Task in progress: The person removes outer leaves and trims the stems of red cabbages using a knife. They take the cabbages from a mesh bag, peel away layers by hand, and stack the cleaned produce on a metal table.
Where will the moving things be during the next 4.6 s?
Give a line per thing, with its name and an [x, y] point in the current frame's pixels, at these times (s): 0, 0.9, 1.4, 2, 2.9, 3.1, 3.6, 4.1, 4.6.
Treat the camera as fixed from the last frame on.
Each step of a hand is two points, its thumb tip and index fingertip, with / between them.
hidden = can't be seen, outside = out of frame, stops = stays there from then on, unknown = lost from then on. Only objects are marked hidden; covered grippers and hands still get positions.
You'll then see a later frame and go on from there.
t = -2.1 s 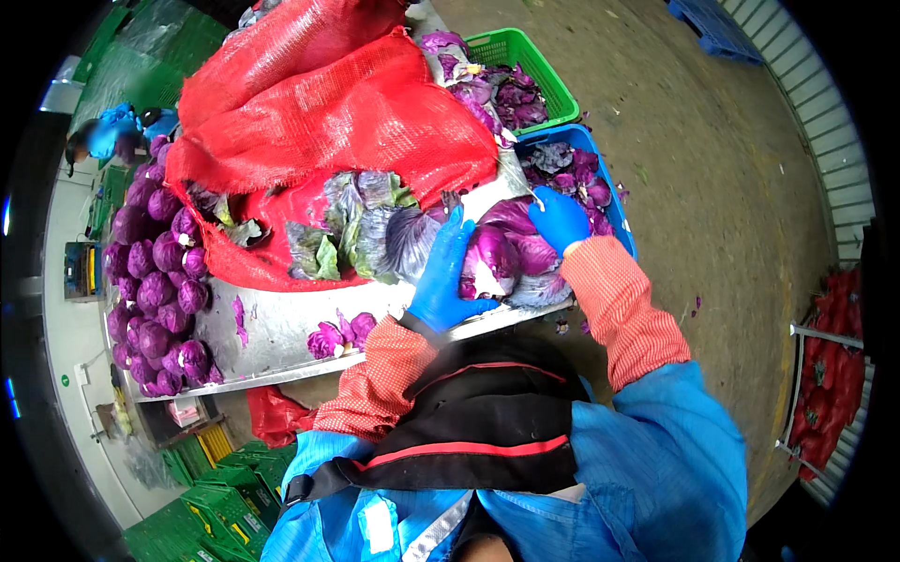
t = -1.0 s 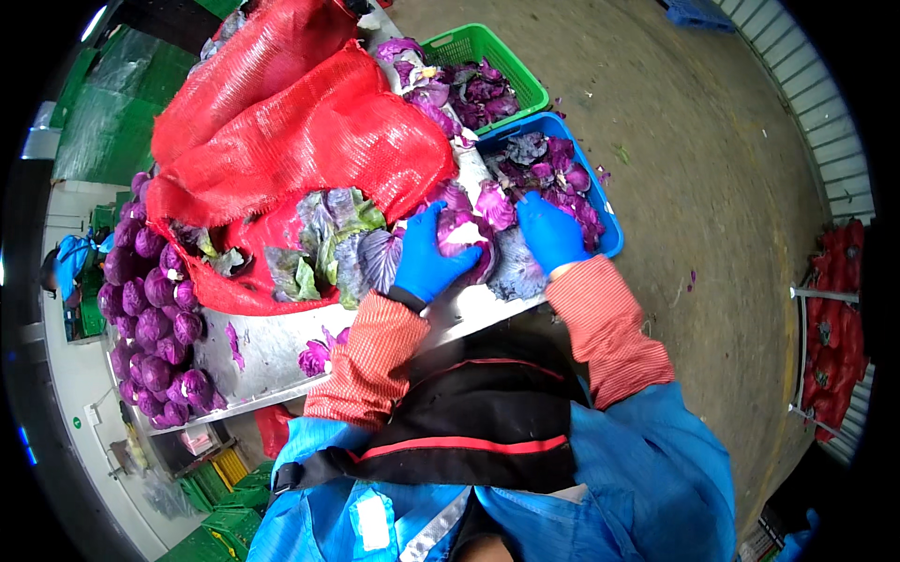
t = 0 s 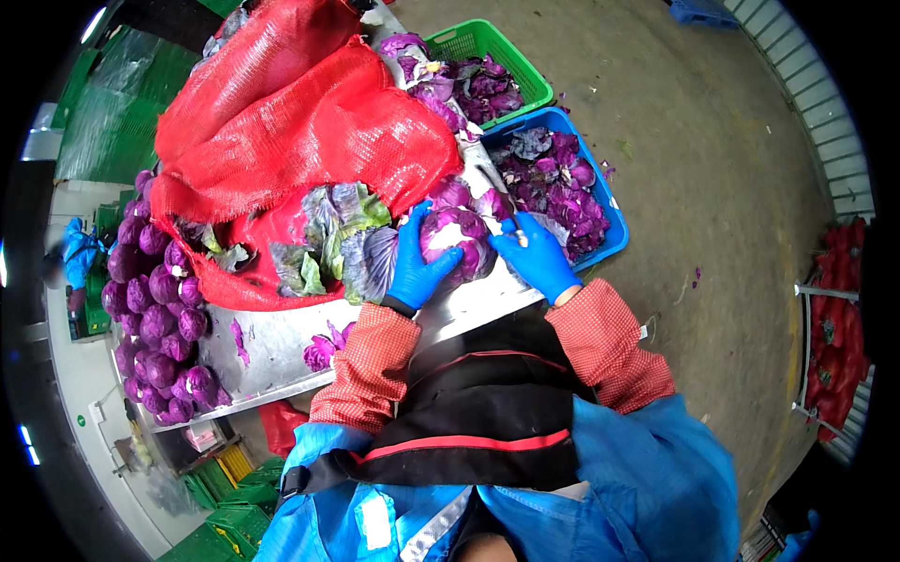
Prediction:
large red cabbage: [456, 244] [449, 252] [458, 264] [446, 262] [453, 260] [452, 262] [454, 257] [454, 259] [461, 260]
trimming knife: [499, 201] [504, 196] [455, 204] [473, 207] [469, 210] [462, 206] [476, 222] [480, 229] [488, 230]
left hand: [455, 253]/[425, 206] [448, 268]/[419, 218] [469, 285]/[435, 232] [446, 279]/[411, 233] [447, 249]/[432, 225] [445, 249]/[430, 227] [439, 234]/[427, 223] [442, 238]/[428, 224] [452, 245]/[433, 226]
right hand: [492, 241]/[503, 228] [509, 228]/[514, 222] [463, 240]/[468, 229] [467, 238]/[486, 205] [476, 247]/[478, 219] [477, 251]/[473, 225] [486, 262]/[483, 226] [471, 260]/[490, 230] [484, 265]/[496, 234]

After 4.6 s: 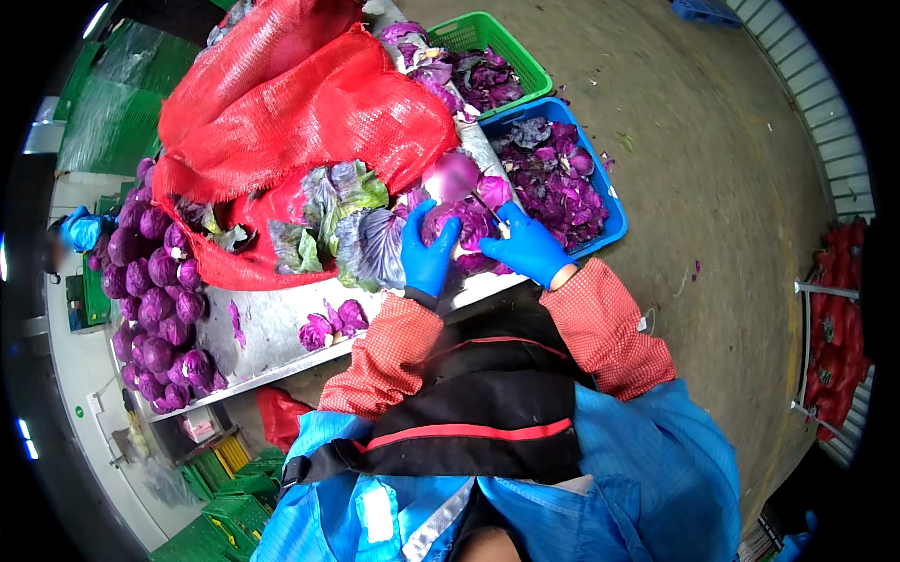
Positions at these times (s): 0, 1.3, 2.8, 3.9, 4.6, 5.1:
large red cabbage: [458, 237] [426, 224] [419, 228] [403, 214] [434, 225] [439, 235]
trimming knife: [485, 208] [508, 148] [476, 163] hidden [445, 217] [460, 225]
left hand: [450, 222]/[431, 204] [425, 218]/[449, 199] [366, 219]/[408, 195] [349, 213]/[399, 191] [402, 217]/[408, 196] [424, 225]/[409, 205]
right hand: [481, 242]/[493, 212] [512, 193]/[514, 176] [453, 205]/[474, 161] [484, 218]/[489, 167] [442, 233]/[437, 211] [460, 237]/[461, 229]

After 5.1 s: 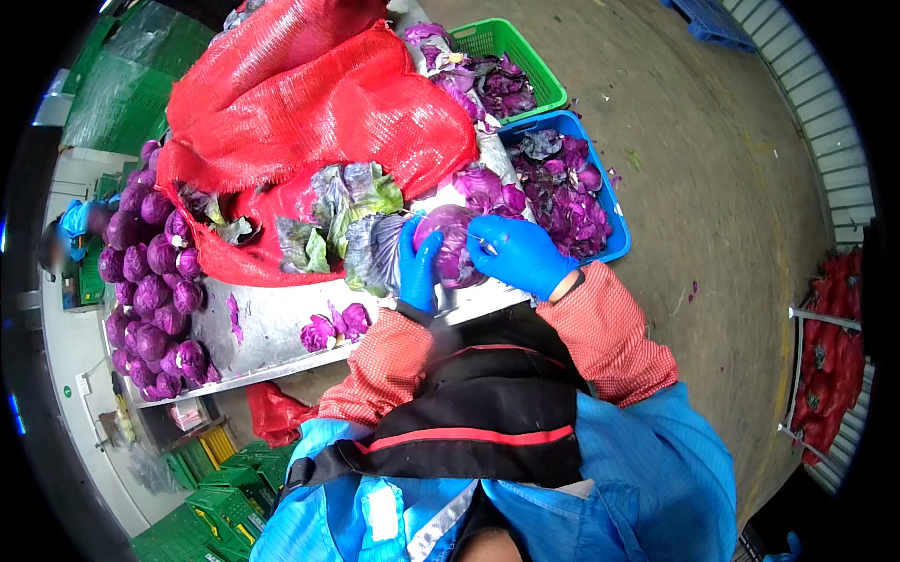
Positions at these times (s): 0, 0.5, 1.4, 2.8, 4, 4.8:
large red cabbage: [450, 246] [442, 246] [434, 254] [436, 256] [439, 266] [439, 274]
trimming knife: [475, 239] [539, 203] [455, 229] [473, 182] [396, 218] [402, 256]
left hand: [436, 235]/[422, 213] [404, 228]/[452, 216] [446, 281]/[401, 222] [452, 287]/[403, 233] [452, 291]/[425, 232] [453, 300]/[424, 231]
right hand: [474, 252]/[475, 243] [517, 227]/[527, 198] [475, 243]/[474, 256] [461, 211]/[481, 191] [434, 240]/[438, 216] [447, 261]/[432, 244]

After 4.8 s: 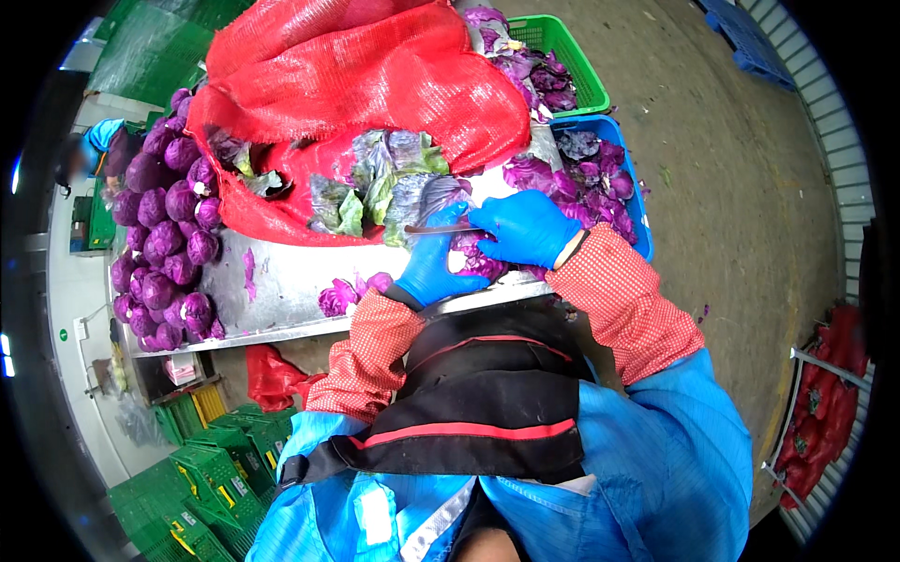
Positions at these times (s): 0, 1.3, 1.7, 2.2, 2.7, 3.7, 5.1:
large red cabbage: [475, 253] [467, 247] [472, 250] [445, 210] [249, 234] [197, 286] [197, 286]
trimming knife: [442, 229] [475, 194] [559, 239] [473, 153] [388, 193] [443, 231] [446, 232]
open red mesh bag: [366, 103] [366, 103] [366, 103] [366, 103] [366, 103] [361, 114] [305, 108]
left hand: [487, 280]/[468, 207] [472, 264]/[443, 198] [430, 233]/[468, 214] [375, 196]/[440, 191] [214, 253]/[241, 218] [305, 122]/[296, 109] [180, 119]/[194, 108]
right hand: [486, 241]/[474, 221] [482, 197]/[488, 200] [540, 201]/[543, 201] [470, 214]/[475, 170] [399, 224]/[396, 217] [434, 243]/[439, 243] [438, 237]/[445, 237]

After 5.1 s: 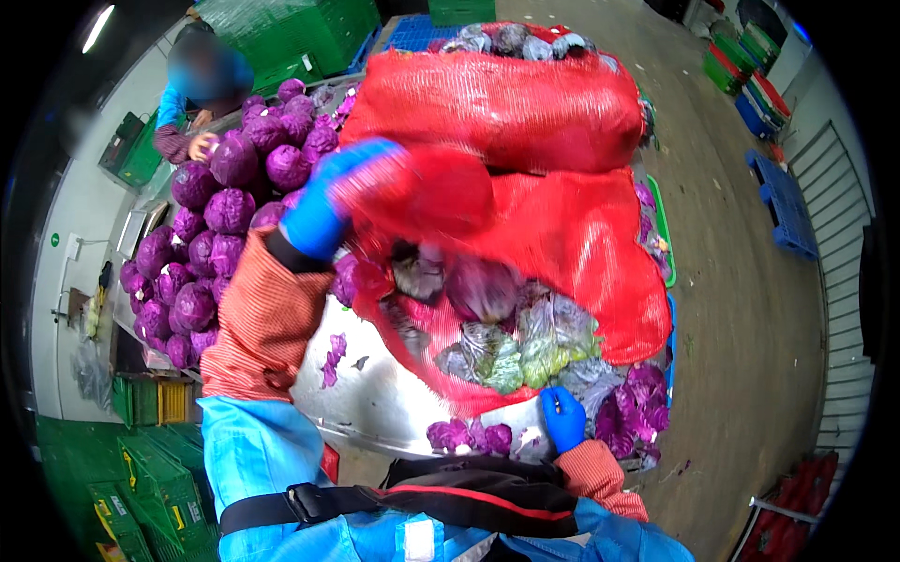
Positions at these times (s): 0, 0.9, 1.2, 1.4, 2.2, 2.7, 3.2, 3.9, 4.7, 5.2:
trimming knife: [554, 393] [570, 366] [575, 357] [579, 350] [583, 390] [587, 393] [594, 383] [735, 378] [560, 375] [499, 396]
small leafy red cabbage: [482, 288] [498, 309] [537, 342] [542, 352] [554, 395] [558, 394] [550, 396] [716, 383] hidden hidden
bunch of loose cabbage leaves: [623, 402] [664, 375] [679, 378] [679, 378] [679, 378] [679, 378] [679, 378] hidden hidden hidden
left hand: [388, 168]/[410, 165] [501, 308]/[482, 275] [535, 340]/[520, 300] [552, 347]/[531, 310] [567, 416]/[533, 362] [579, 399]/[544, 358] [553, 404]/[529, 363] [697, 423]/[708, 362] [460, 368]/[456, 345] [244, 264]/[244, 250]
right hand: [547, 396]/[550, 396] [623, 391]/[622, 389] [616, 379]/[613, 362] [576, 367]/[567, 364] [590, 412]/[588, 394] [595, 417]/[595, 414] [592, 400]/[586, 390] [720, 407]/[725, 390] [564, 402]/[564, 388] [495, 407]/[494, 393]

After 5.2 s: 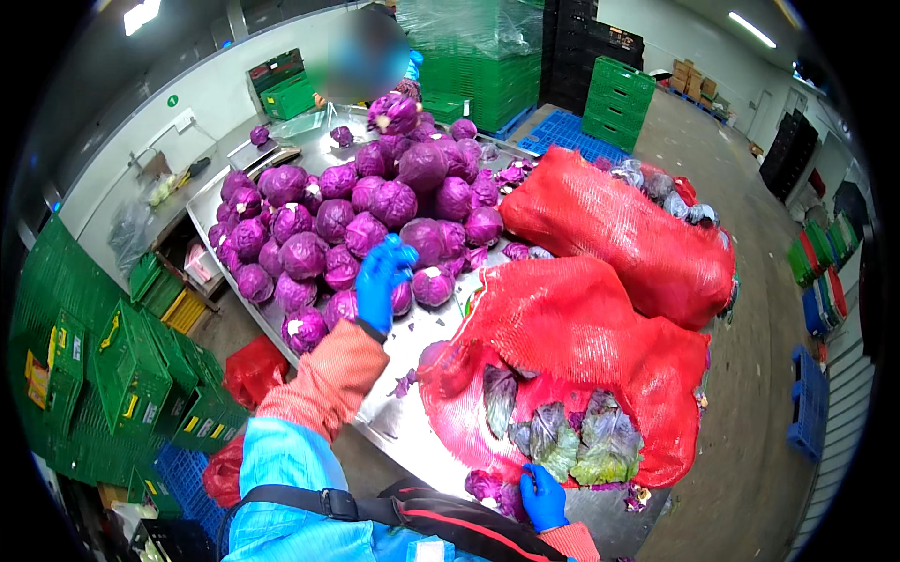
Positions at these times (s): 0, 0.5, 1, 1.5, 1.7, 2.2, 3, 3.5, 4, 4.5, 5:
trimming knife: [532, 471] [530, 455] [529, 455] [523, 448] [571, 436] [574, 470] [577, 483] [593, 468] [587, 482] [574, 472] [591, 491]
peeled red cabbage: [392, 115] [392, 115] [343, 162] [410, 246] [490, 350] [551, 461] [557, 465] [553, 463] [541, 465] stops
left hand: [397, 255]/[398, 243] [333, 155]/[307, 181] [324, 153]/[338, 156] [369, 230]/[409, 226] [463, 333]/[486, 325] [552, 480]/[562, 425] [573, 477]/[571, 433] [553, 481]/[564, 434] [540, 473]/[536, 435] stops
right hand: [525, 478]/[528, 467] [524, 463]/[529, 455] [521, 459]/[524, 454] [522, 455]/[528, 444] [554, 456]/[560, 444] [565, 492]/[574, 477] [572, 504]/[573, 504] [591, 468]/[600, 465] [579, 494]/[584, 491] [566, 499]/[569, 501] [581, 497]/[589, 497]

